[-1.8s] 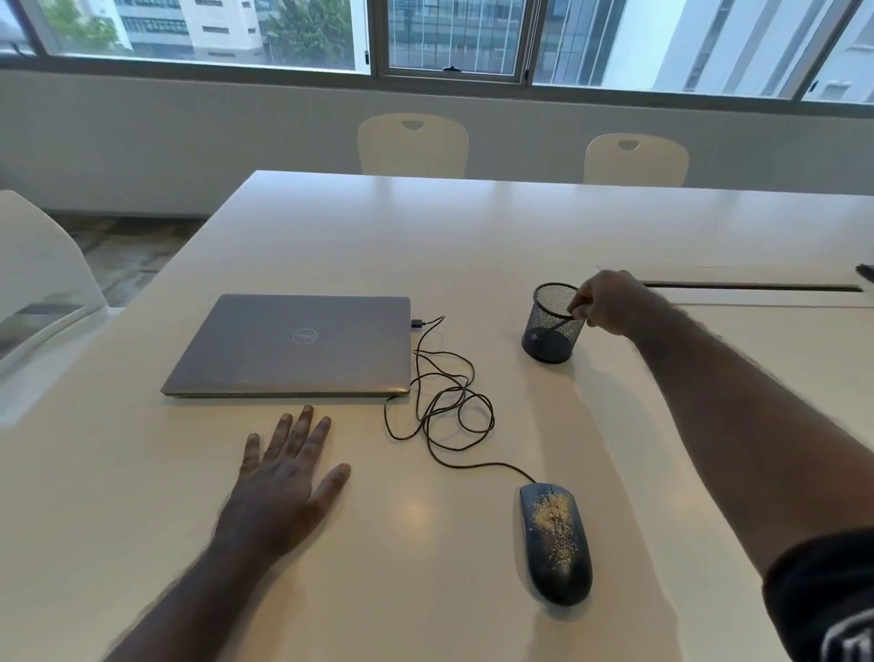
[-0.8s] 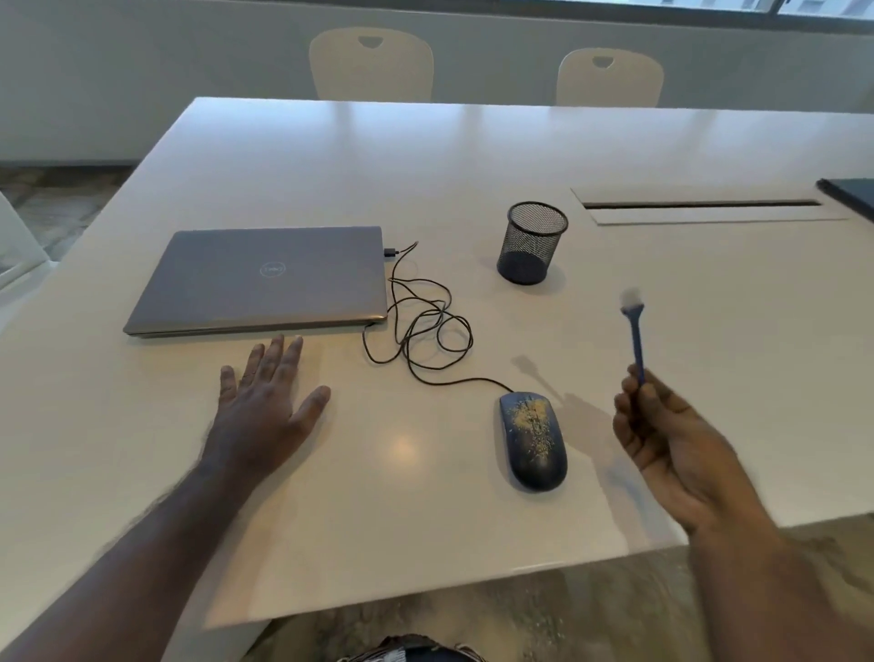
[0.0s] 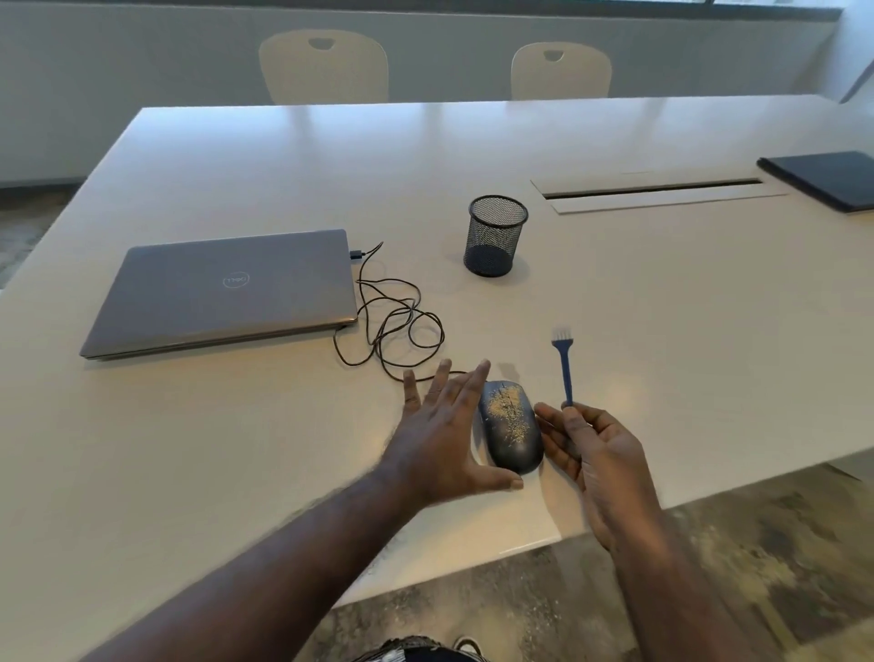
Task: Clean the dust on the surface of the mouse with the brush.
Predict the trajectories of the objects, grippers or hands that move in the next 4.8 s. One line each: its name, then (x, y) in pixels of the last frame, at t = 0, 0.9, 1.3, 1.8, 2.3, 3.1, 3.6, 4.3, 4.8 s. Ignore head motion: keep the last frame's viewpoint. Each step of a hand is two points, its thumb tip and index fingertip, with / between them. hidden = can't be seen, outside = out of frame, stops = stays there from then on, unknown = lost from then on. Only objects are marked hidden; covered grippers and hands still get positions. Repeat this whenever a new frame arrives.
small blue brush: (567, 375) (566, 373) (638, 413) (755, 600) outside outside outside outside outside
black wired mouse: (509, 426) (509, 425) (507, 464) (559, 568) (675, 642) outside outside outside outside
left hand: (523, 477)/(483, 353) (530, 480)/(486, 351) (523, 536)/(491, 374) outside/(556, 462) outside/(674, 527) outside/(714, 589) outside/(715, 582) outside/(715, 560) outside/(718, 550)
right hand: (567, 408)/(560, 403) (576, 411)/(566, 403) (654, 457)/(650, 451) (810, 651)/(807, 630) outside outside outside outside outside

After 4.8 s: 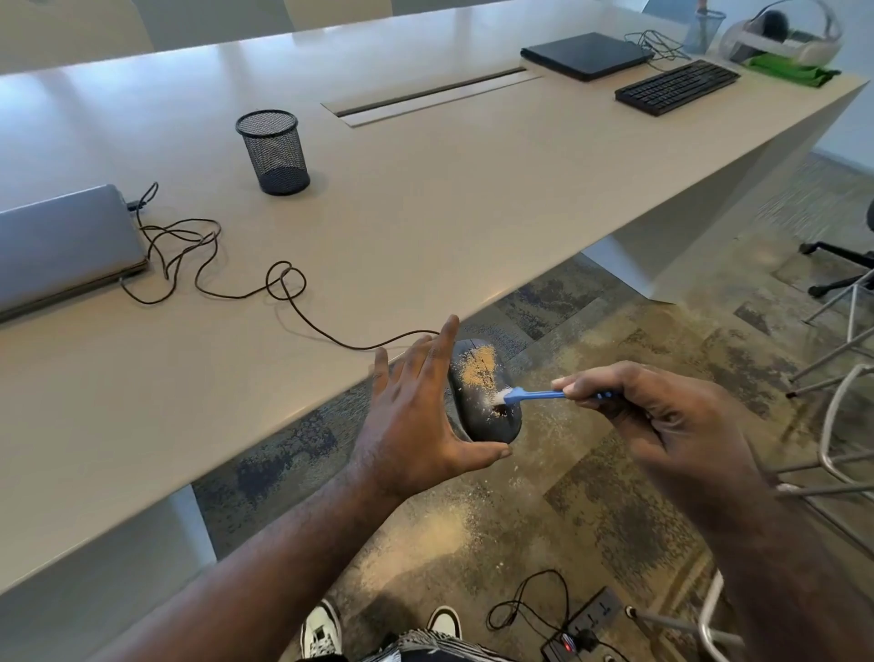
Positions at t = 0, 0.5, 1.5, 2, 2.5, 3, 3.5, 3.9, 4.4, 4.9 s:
small blue brush: (553, 394) (552, 398) (556, 381) (575, 384) (566, 367) (570, 373) (553, 379) (520, 375) (536, 402) (550, 401)
black wired mouse: (485, 392) (484, 387) (487, 379) (479, 373) (483, 374) (486, 375) (491, 379) (490, 385) (480, 385) (482, 384)
left hand: (514, 450)/(447, 307) (515, 443)/(447, 305) (516, 434)/(451, 301) (508, 426)/(442, 297) (511, 430)/(445, 298) (516, 429)/(447, 300) (518, 434)/(453, 301) (519, 440)/(453, 301) (512, 439)/(440, 304) (512, 435)/(440, 304)
right hand: (585, 398)/(570, 384) (588, 401)/(568, 383) (590, 385)/(571, 368) (613, 387)/(588, 375) (598, 372)/(585, 358) (609, 378)/(590, 364) (585, 389)/(567, 369) (552, 383)/(534, 363) (563, 406)/(544, 386) (584, 402)/(561, 390)

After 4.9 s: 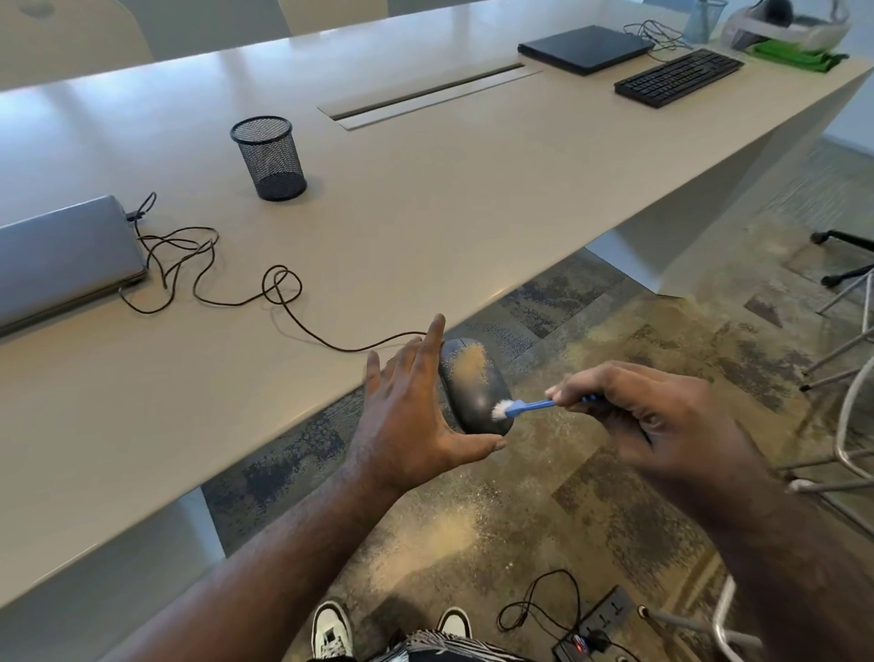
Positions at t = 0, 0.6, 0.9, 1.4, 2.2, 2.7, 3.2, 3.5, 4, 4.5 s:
small blue brush: (545, 404) (573, 408) (553, 393) (539, 343) (546, 356) (547, 357) (550, 359) (534, 359) (549, 371) (547, 377)
black wired mouse: (477, 388) (471, 380) (479, 386) (491, 406) (482, 407) (482, 408) (484, 405) (491, 404) stops
left hand: (508, 439)/(433, 307) (503, 434)/(425, 304) (509, 445)/(435, 308) (517, 468)/(453, 322) (509, 468)/(446, 322) (510, 467)/(447, 322) (510, 467)/(449, 321) (518, 465)/(456, 319) stops
right hand: (579, 404)/(555, 392) (610, 410)/(585, 391) (584, 401)/(568, 381) (564, 351)/(555, 332) (569, 353)/(557, 343) (570, 355)/(555, 344) (572, 357)/(558, 344) (562, 362)/(544, 349) (575, 373)/(557, 355) (574, 373)/(557, 358)

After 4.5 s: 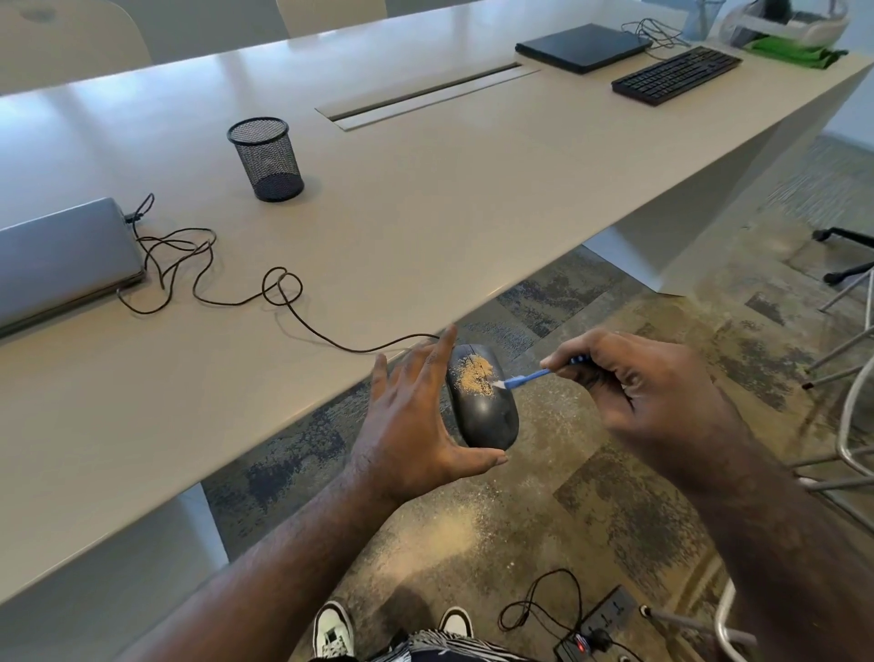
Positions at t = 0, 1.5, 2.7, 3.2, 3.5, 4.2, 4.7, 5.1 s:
small blue brush: (539, 374) (546, 383) (505, 370) (533, 381) (532, 393) (551, 384) (555, 387) (559, 352)
right hand: (566, 370)/(549, 355) (573, 382)/(555, 365) (534, 376)/(514, 355) (563, 382)/(544, 365) (566, 397)/(542, 379) (575, 381)/(557, 367) (579, 385)/(561, 368) (586, 355)/(569, 340)

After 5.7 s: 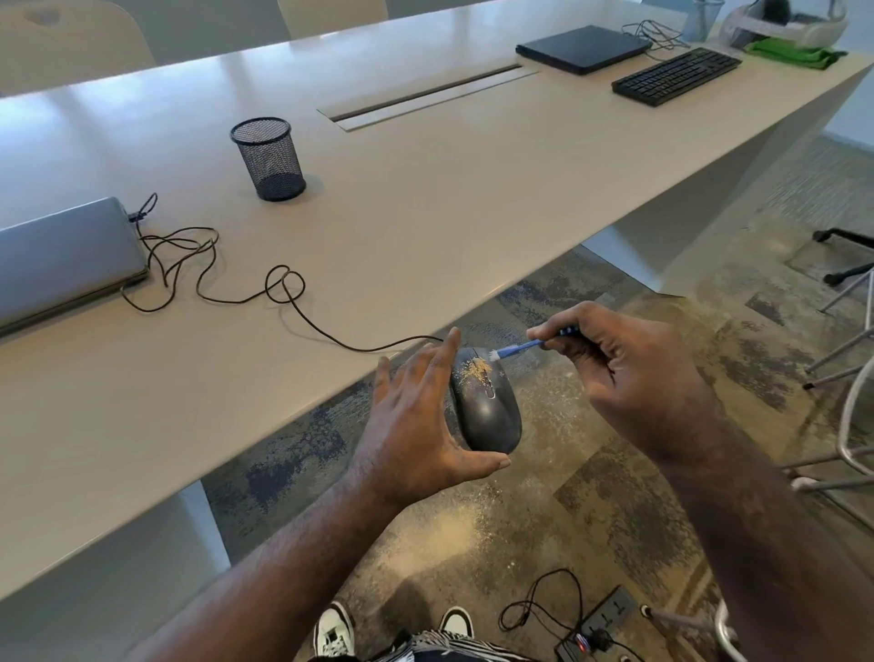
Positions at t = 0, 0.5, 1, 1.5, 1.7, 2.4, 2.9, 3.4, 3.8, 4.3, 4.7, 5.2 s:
small blue brush: (531, 344) (520, 328) (531, 364) (528, 365) (521, 344) (528, 375) (534, 371) (490, 359) (487, 360) (485, 377) (505, 358) (513, 358)
right hand: (555, 343)/(539, 328) (540, 327)/(527, 317) (553, 355)/(534, 346) (553, 360)/(534, 348) (545, 342)/(529, 328) (550, 369)/(531, 358) (552, 367)/(535, 355) (510, 368)/(492, 348) (505, 368)/(488, 348) (510, 380)/(489, 363) (526, 359)/(511, 343) (535, 360)/(522, 344)

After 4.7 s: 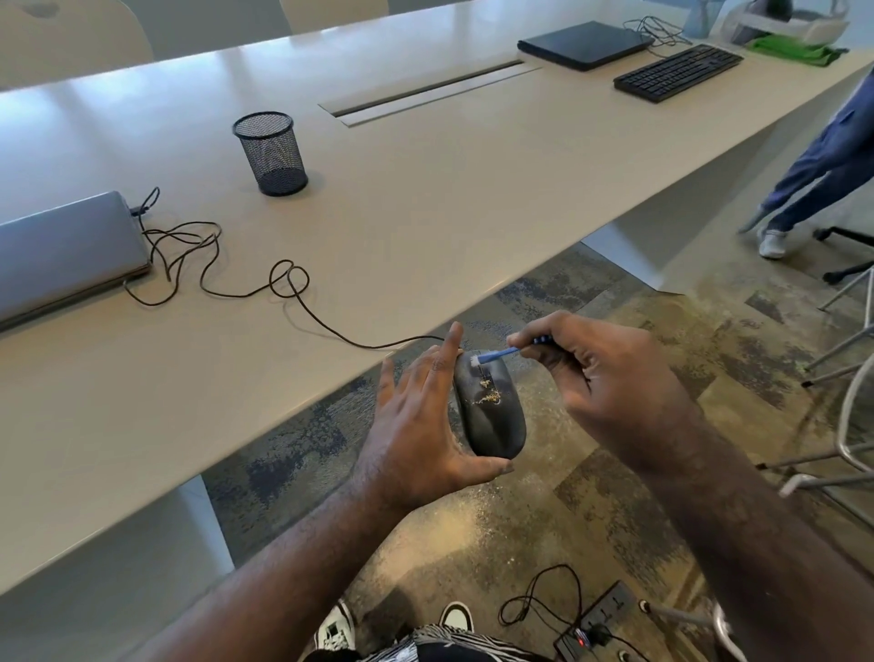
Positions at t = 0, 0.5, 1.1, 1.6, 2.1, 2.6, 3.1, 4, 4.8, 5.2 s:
small blue brush: (509, 351) (517, 351) (518, 370) (507, 377) (500, 376) (534, 356) (535, 352) (558, 365) (555, 367) (542, 357)
black wired mouse: (489, 404) (489, 404) (486, 398) (489, 395) (491, 393) (482, 386) (481, 385) (469, 374) stops
left hand: (517, 464)/(449, 316) (517, 463)/(450, 317) (515, 456)/(447, 313) (518, 454)/(450, 311) (518, 450)/(452, 309) (509, 442)/(438, 305) (509, 441)/(439, 304) (502, 427)/(421, 299) (502, 427)/(426, 297) (504, 430)/(430, 297)
right hand: (530, 351)/(515, 336) (539, 352)/(526, 337) (540, 372)/(524, 356) (537, 383)/(513, 364) (529, 380)/(506, 360) (561, 361)/(542, 342) (559, 354)/(544, 337) (585, 363)/(572, 350) (576, 358)/(563, 352) (565, 352)/(552, 344)

